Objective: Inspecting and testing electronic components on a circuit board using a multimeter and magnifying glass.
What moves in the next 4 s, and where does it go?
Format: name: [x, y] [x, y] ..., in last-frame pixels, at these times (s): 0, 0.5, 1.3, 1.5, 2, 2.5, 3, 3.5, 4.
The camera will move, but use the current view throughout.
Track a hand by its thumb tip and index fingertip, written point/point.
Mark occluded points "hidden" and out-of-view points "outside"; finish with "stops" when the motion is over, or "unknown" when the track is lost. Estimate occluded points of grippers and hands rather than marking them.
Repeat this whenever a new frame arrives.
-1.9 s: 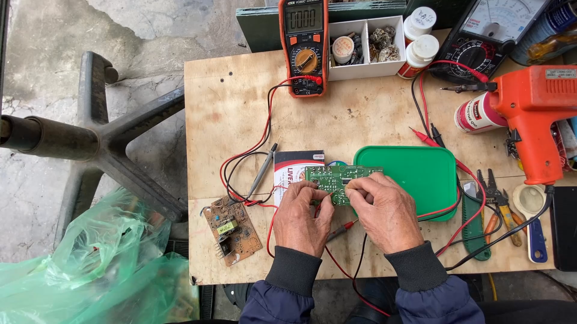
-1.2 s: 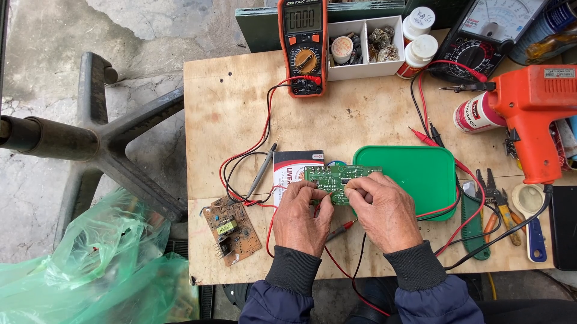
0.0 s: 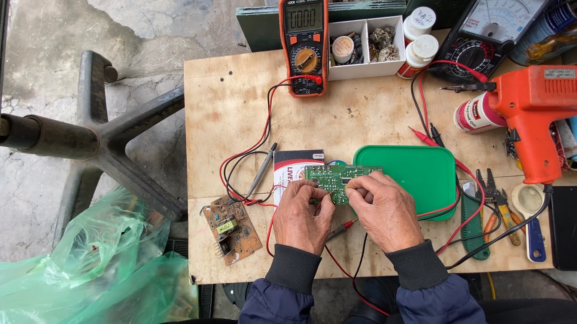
green and orange circuit board: [342, 183] [342, 183] [341, 182] [341, 182] [341, 183] [341, 182] [344, 186] [351, 171] [324, 229]
left hand: [326, 199]/[324, 200] [326, 199]/[324, 201] [327, 199]/[325, 200] [326, 199]/[324, 200] [327, 200]/[324, 202] [327, 199]/[324, 202] [341, 220]/[332, 227] [329, 193]/[341, 170] [337, 255]/[325, 225]
right hand: [351, 191]/[350, 193] [351, 192]/[351, 195] [350, 191]/[350, 194] [351, 191]/[351, 193] [350, 192]/[350, 195] [350, 191]/[350, 195] [379, 219]/[374, 210] [361, 271]/[358, 262] [343, 270]/[342, 245]

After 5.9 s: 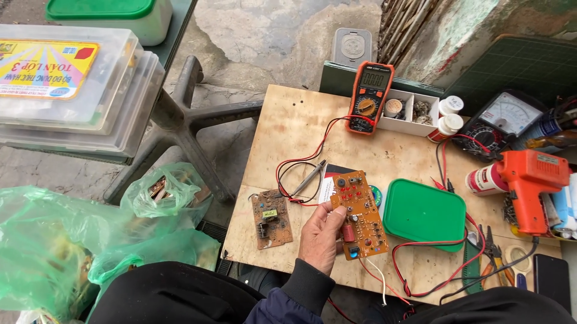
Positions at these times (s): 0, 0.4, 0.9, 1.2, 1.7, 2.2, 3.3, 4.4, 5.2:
green and orange circuit board: [360, 215] [362, 218] [367, 224] [374, 227] [374, 225] [367, 225] [361, 236] [356, 242] [302, 201]
left hand: [342, 209]/[343, 209] [346, 210]/[349, 205] [340, 203]/[340, 192] [346, 209]/[349, 195] [349, 212]/[353, 191] [332, 206]/[345, 195] [334, 208]/[338, 202] [336, 211]/[335, 207] [283, 176]/[281, 175]
right hand: [505, 301]/[507, 257] [378, 238]/[372, 224] [382, 252]/[387, 232] [390, 253]/[399, 235] [398, 248]/[396, 234] [377, 254]/[372, 237] [354, 254]/[378, 231] [349, 260]/[372, 236] [432, 240]/[435, 221]

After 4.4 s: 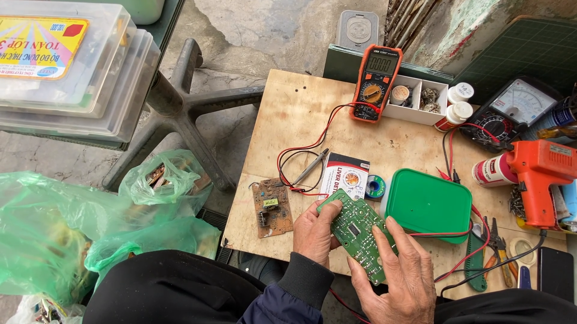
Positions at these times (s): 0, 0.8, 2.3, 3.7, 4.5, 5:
green and orange circuit board: [360, 235] [305, 192] [292, 191] [386, 200] [392, 199] [392, 199]
red multimeter probe: hidden hidden [377, 247] [340, 310] [385, 235] [369, 218]
black multimeter probe: hidden hidden hidden hidden [369, 273] [358, 244]
left hand: [339, 203]/[339, 199] [286, 166]/[284, 165] [281, 158]/[271, 157] [362, 184]/[356, 186] [390, 239]/[382, 228] [374, 227]/[368, 221]
right hand: [353, 253]/[377, 230] [439, 235]/[443, 215] [365, 281]/[359, 277] [349, 313]/[355, 318] [362, 252]/[366, 293] [394, 221]/[386, 215]

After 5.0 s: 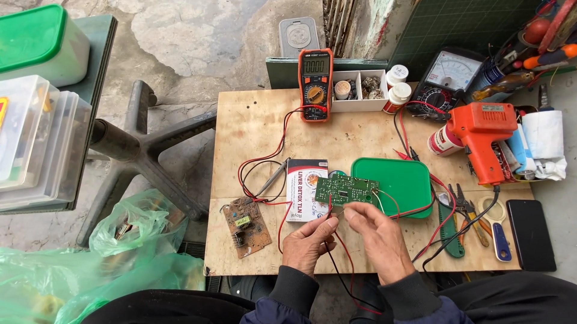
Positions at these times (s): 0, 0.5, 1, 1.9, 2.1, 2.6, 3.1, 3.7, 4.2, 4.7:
green and orange circuit board: [347, 192] [347, 192] [348, 195] [326, 220] [324, 220] [325, 222] [325, 222] [324, 221] [352, 245] [374, 260]
red multimeter probe: [330, 214] [346, 210] [374, 176] [330, 190] [330, 189] hidden hidden hidden [386, 204] [418, 229]
black multimeter probe: [325, 242] [327, 243] hidden hidden hidden hidden hidden hidden hidden [345, 238]
left hand: [335, 222]/[332, 217] [330, 220]/[335, 217] [325, 200]/[320, 204] [301, 200]/[303, 206] [299, 200]/[302, 207] [301, 202]/[303, 206] [301, 202]/[304, 205] [301, 201]/[304, 206] [335, 207]/[336, 217] [374, 233]/[372, 227]
right hand: [349, 213]/[344, 208] [347, 199]/[343, 195] [374, 177]/[373, 181] [331, 194]/[331, 195] [333, 193]/[332, 193] [329, 195]/[328, 197] [329, 196]/[328, 197] [329, 196]/[328, 198] [368, 205]/[370, 202] [393, 225]/[390, 227]

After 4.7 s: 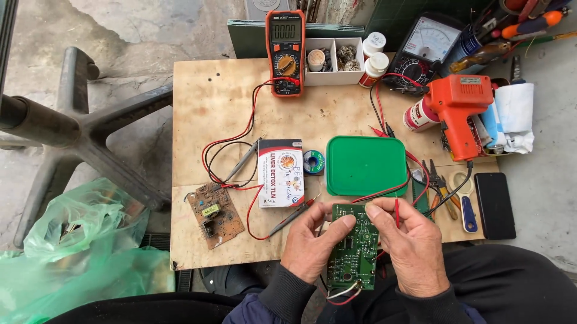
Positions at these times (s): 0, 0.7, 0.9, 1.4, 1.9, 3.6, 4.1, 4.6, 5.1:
green and orange circuit board: [352, 248] [351, 249] [351, 249] [351, 250] [323, 239] [315, 217] [300, 244] [305, 240] [305, 240]
magnifying glass with blue handle: [464, 196] [464, 196] [464, 196] [464, 196] [464, 196] hidden [316, 227] [306, 228] [309, 224]
red multimeter probe: [397, 212] [390, 213] [389, 213] [387, 213] [359, 200] hidden hidden hidden hidden
left hand: [352, 220]/[349, 212] [350, 222]/[348, 217] [350, 221]/[348, 217] [349, 222]/[348, 218] [314, 205]/[311, 205] [277, 185]/[283, 210] [274, 196]/[292, 192] [274, 197]/[293, 193] [276, 194]/[294, 186]
right hand: [371, 209]/[368, 211] [364, 209]/[362, 212] [364, 210]/[361, 213] [362, 210]/[360, 215] [346, 198]/[333, 202] [543, 193]/[530, 197] [325, 228]/[313, 224] [312, 229]/[300, 221] [315, 225]/[304, 215]

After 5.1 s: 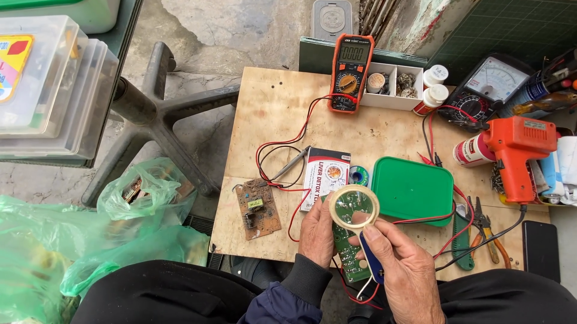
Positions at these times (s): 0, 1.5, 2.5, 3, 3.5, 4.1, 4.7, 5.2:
green and orange circuit board: [350, 245] [353, 245] [330, 215] [308, 206] [318, 208] [321, 196] stops
magnifying glass with blue handle: [361, 229] [361, 235] [432, 186] [438, 187] stops
red multimeter probe: hidden hidden [359, 243] [359, 243] [356, 229] [411, 195] [347, 181] [364, 195]
left hand: [330, 196]/[345, 193] [330, 194]/[341, 207] [313, 181]/[318, 187] [287, 177]/[288, 186] [306, 177]/[301, 183] [316, 169]/[308, 169] [301, 186]/[294, 161] [279, 178]/[297, 172]
right hand: [369, 231]/[355, 220] [366, 236]/[356, 222] [443, 188]/[449, 184] [356, 227]/[355, 229] [341, 212]/[348, 202] [383, 202]/[380, 188] [337, 187]/[331, 185] [343, 200]/[336, 201]

